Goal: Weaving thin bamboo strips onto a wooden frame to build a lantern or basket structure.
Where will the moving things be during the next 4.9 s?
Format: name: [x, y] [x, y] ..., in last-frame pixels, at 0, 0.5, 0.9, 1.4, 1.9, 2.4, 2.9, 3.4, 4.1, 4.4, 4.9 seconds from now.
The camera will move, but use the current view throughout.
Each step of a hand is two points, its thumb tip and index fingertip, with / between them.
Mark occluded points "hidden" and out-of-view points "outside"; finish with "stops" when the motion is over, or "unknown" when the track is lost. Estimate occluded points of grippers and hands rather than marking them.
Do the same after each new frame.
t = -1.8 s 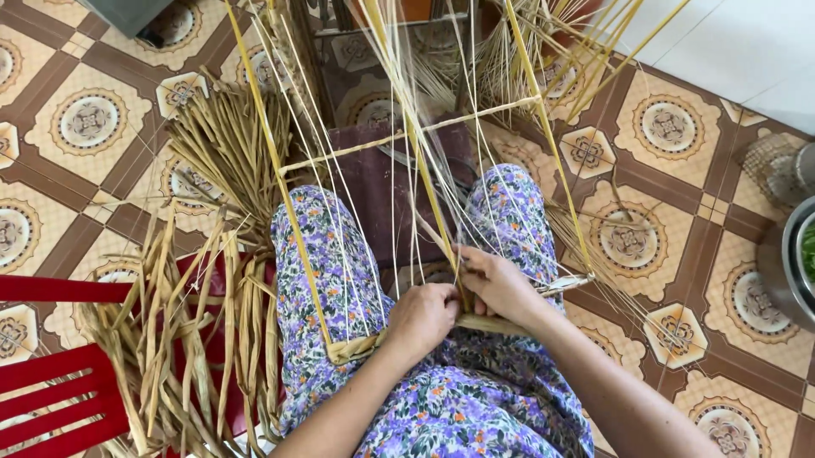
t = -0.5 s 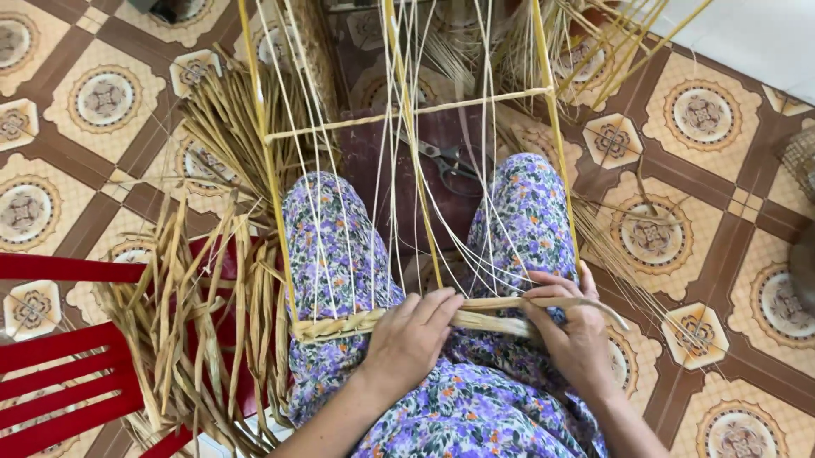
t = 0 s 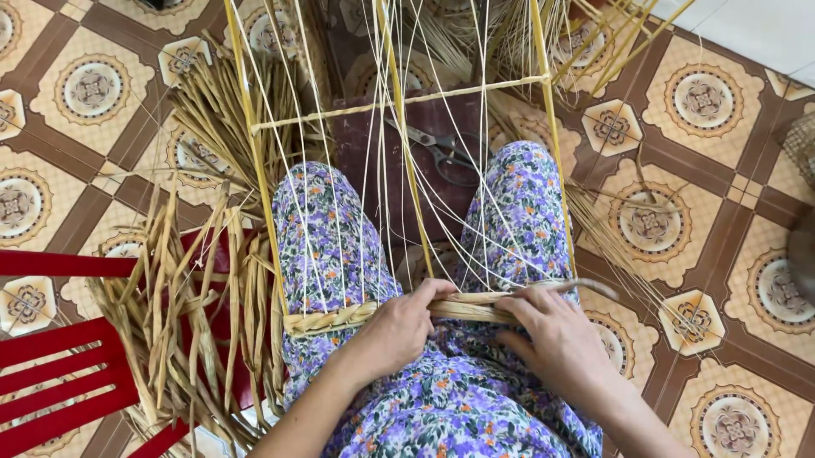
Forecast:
dried fiber strands for braiding: [478, 307] [503, 265] [490, 249] [490, 217] [508, 302] [505, 307] [495, 297] [484, 299] [506, 305] stops
left hand: [433, 312]/[449, 289] [447, 292]/[445, 286] [445, 304]/[441, 292] [446, 283]/[446, 283] [472, 297]/[473, 281] [460, 287]/[465, 283] [470, 295]/[469, 286] [462, 283]/[461, 279] [473, 287]/[485, 281] [458, 301]/[453, 285] [481, 279]/[471, 276]
right hand: [503, 331]/[502, 302] [480, 319]/[470, 304] [455, 288]/[463, 280] [565, 246]/[559, 253] [473, 245]/[470, 222] [550, 314]/[556, 308] [508, 302]/[508, 289] [479, 280]/[477, 275] [524, 295]/[542, 291] [517, 292]/[535, 289] [520, 317]/[531, 299]

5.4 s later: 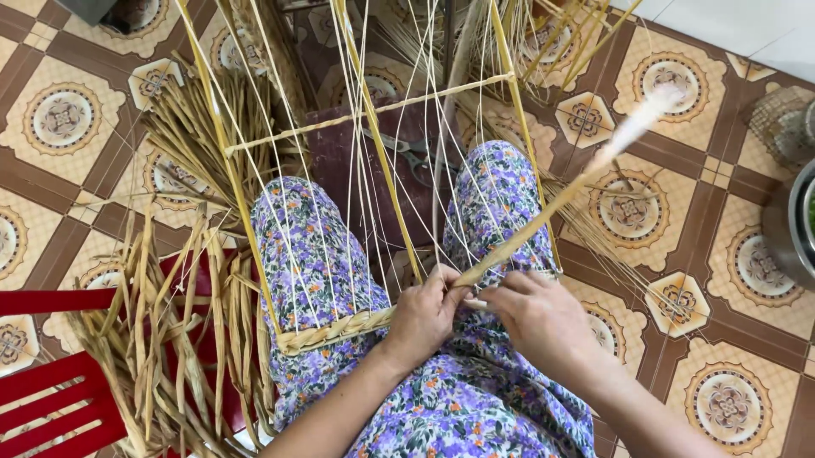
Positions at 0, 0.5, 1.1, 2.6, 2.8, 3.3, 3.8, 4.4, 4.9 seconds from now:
rectangular yellow weaving frame with thin strips: [372, 112] [371, 109] [372, 112] [376, 116] [372, 117] [375, 114] [373, 113] [355, 112] [352, 114]
dried fiber strands for braiding: [497, 258] [512, 302] [506, 305] [501, 288] [496, 282] [502, 295] [519, 296] [489, 307] [496, 317]
left hand: [467, 286]/[459, 283] [462, 294]/[457, 285] [477, 287]/[483, 277] [492, 286]/[489, 286] [480, 289]/[480, 288] [484, 274]/[483, 277] [497, 286]/[509, 277] [452, 279]/[449, 274] [480, 302]/[480, 297]
right hand: [492, 305]/[489, 296] [476, 250]/[477, 245] [513, 286]/[512, 264] [512, 290]/[504, 281] [502, 291]/[495, 289] [526, 270]/[518, 268] [528, 285]/[540, 272] [507, 290]/[519, 283] [507, 302]/[515, 291]

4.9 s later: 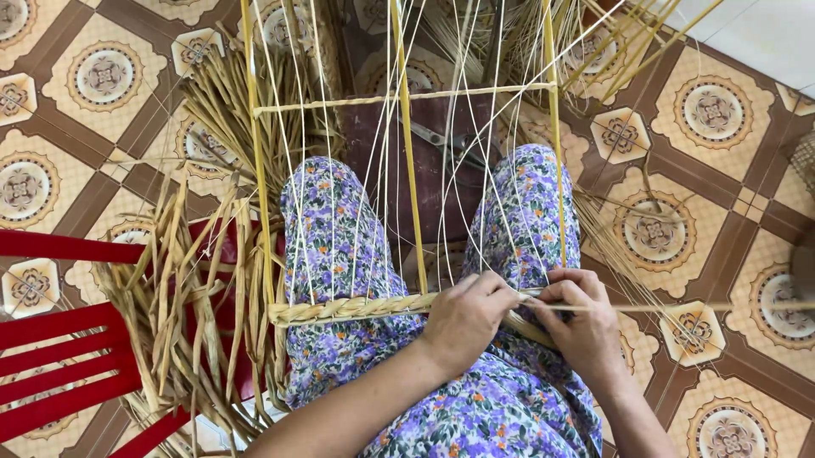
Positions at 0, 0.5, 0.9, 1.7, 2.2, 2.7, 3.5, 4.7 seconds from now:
dried fiber strands for braiding: [525, 318] [513, 312] [516, 310] [517, 314] [517, 313] [517, 313] [517, 266] [536, 312]
long flat dried fiber strip: hidden hidden hidden hidden [229, 290] outside [483, 363] [541, 326]
left hand: [512, 300]/[512, 296] [491, 295]/[488, 278] [253, 266]/[245, 260] [183, 272]/[173, 264] [262, 290]/[254, 296] outside [428, 360]/[424, 342] [508, 294]/[505, 284]
right hand: [536, 305]/[545, 295] [534, 303]/[546, 296] [538, 303]/[550, 294] [538, 303]/[550, 296] [539, 302]/[552, 296] [541, 304]/[552, 295] [501, 310]/[502, 290] [554, 301]/[544, 283]

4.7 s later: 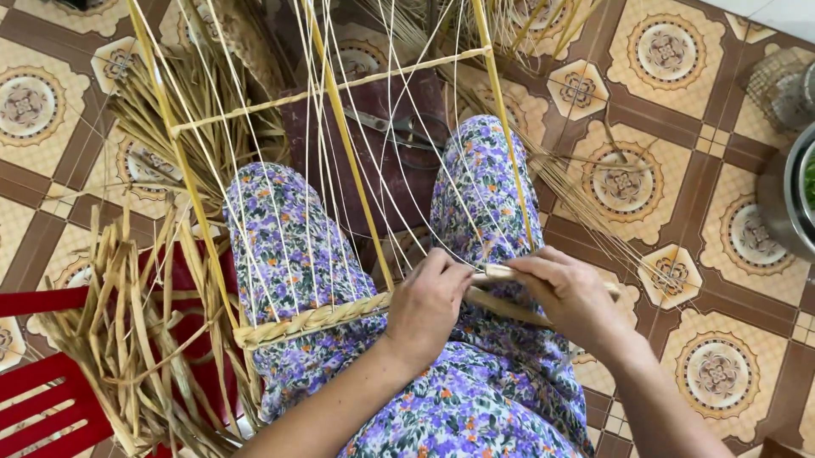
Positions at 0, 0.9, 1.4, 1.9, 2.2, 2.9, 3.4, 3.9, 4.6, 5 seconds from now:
dried fiber strands for braiding: [503, 295] [482, 294] [499, 283] [507, 251] [502, 258] [498, 260] [504, 305] [500, 295] stops
long flat dried fiber strip: [509, 309] [481, 298] [489, 298] [565, 185] [591, 203] [600, 188] [583, 297] [503, 278] [507, 280] [499, 297]
left hand: [471, 282]/[468, 272] [473, 285]/[467, 280] [473, 266]/[465, 261] [473, 271]/[464, 269] [458, 280]/[455, 271] [456, 279]/[452, 268] [472, 274]/[468, 266] stops
right hand: [520, 281]/[508, 264] [471, 287]/[486, 270] [511, 309]/[519, 298] [503, 279]/[498, 269] [476, 275]/[482, 270] [481, 246]/[481, 244] [466, 242]/[463, 246] [515, 276]/[533, 270] [517, 297]/[531, 283] [520, 309]/[515, 292]

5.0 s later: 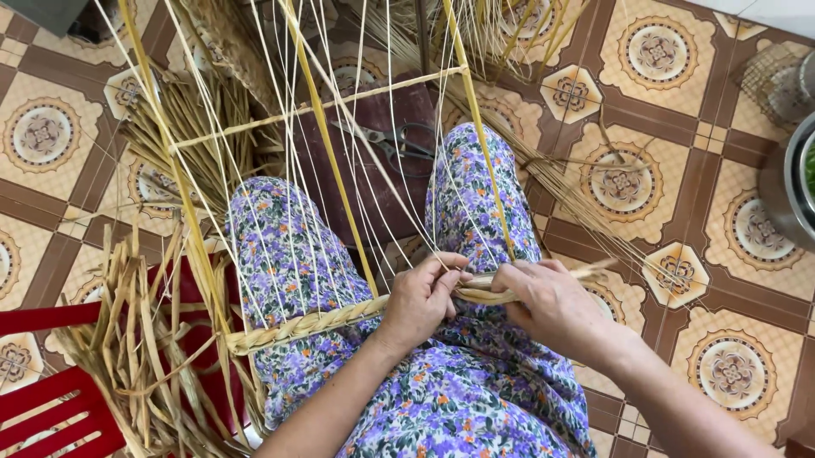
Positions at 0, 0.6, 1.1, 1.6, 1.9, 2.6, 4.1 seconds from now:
dried fiber strands for braiding: [484, 291] [503, 278] [499, 260] [514, 296] [511, 283] [516, 294] [519, 305]
long flat dried fiber strip: [486, 295] [503, 280] [495, 269] [521, 300] [529, 307] [515, 316] [528, 314]
left hand: [457, 272]/[463, 265] [483, 290]/[483, 276] [469, 275]/[467, 263] [487, 265]/[487, 261] [487, 277]/[489, 249] [492, 277]/[494, 268] [496, 263]/[494, 261]
right hand: [508, 307]/[501, 290] [511, 279]/[500, 268] [474, 282]/[474, 258] [520, 262]/[512, 260] [513, 268]/[521, 257] [509, 283]/[523, 277] [511, 268]/[510, 253]

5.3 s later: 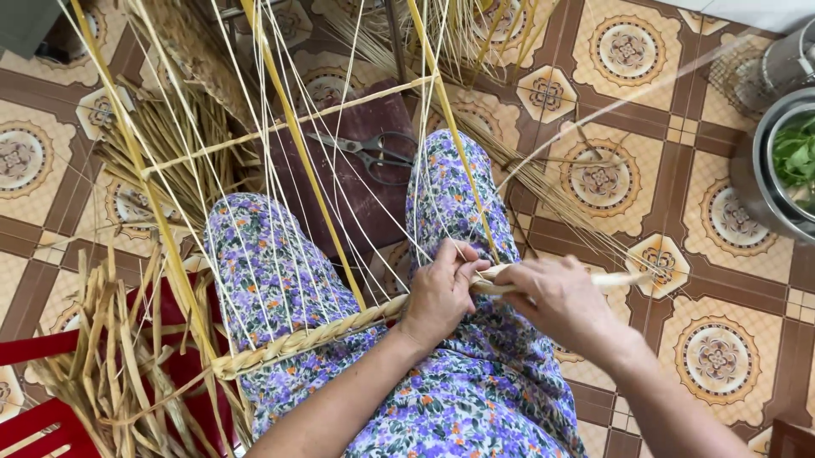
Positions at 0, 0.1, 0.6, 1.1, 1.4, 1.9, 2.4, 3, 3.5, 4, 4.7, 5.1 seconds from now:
rectangular yellow weaving frame with thin strips: [292, 122] [292, 122] [292, 121] [281, 123] [281, 122] [286, 122] [293, 123] [288, 118] [281, 119] [271, 122] [281, 126] [286, 128]
dried fiber strands for braiding: [499, 280] [508, 278] [493, 223] [482, 267] [489, 279] [510, 285] [524, 268] [500, 290] [493, 282] [462, 286] [428, 288] [455, 276]
long flat dried fiber strip: [599, 280] [613, 255] [499, 184] [466, 202] [480, 212] [537, 246] [547, 266] [454, 323] [451, 347] [388, 224] [439, 351] [389, 229]
left hand: [477, 261]/[474, 256] [486, 267]/[482, 258] [492, 272]/[481, 271] [475, 262]/[467, 273] [469, 267]/[467, 273] [481, 300]/[485, 269] [501, 290]/[494, 271] [493, 273]/[499, 267] [495, 279]/[499, 275] [466, 251]/[461, 239] [437, 292]/[448, 283] [432, 286]/[448, 287]
right hand: [503, 301]/[505, 286] [509, 287]/[507, 274] [494, 251]/[492, 243] [491, 248]/[475, 225] [495, 258]/[490, 247] [530, 246]/[526, 245] [509, 278]/[503, 263] [511, 311]/[515, 297] [505, 275]/[499, 262] [478, 294]/[473, 240] [480, 290]/[473, 264] [471, 273]/[470, 268]

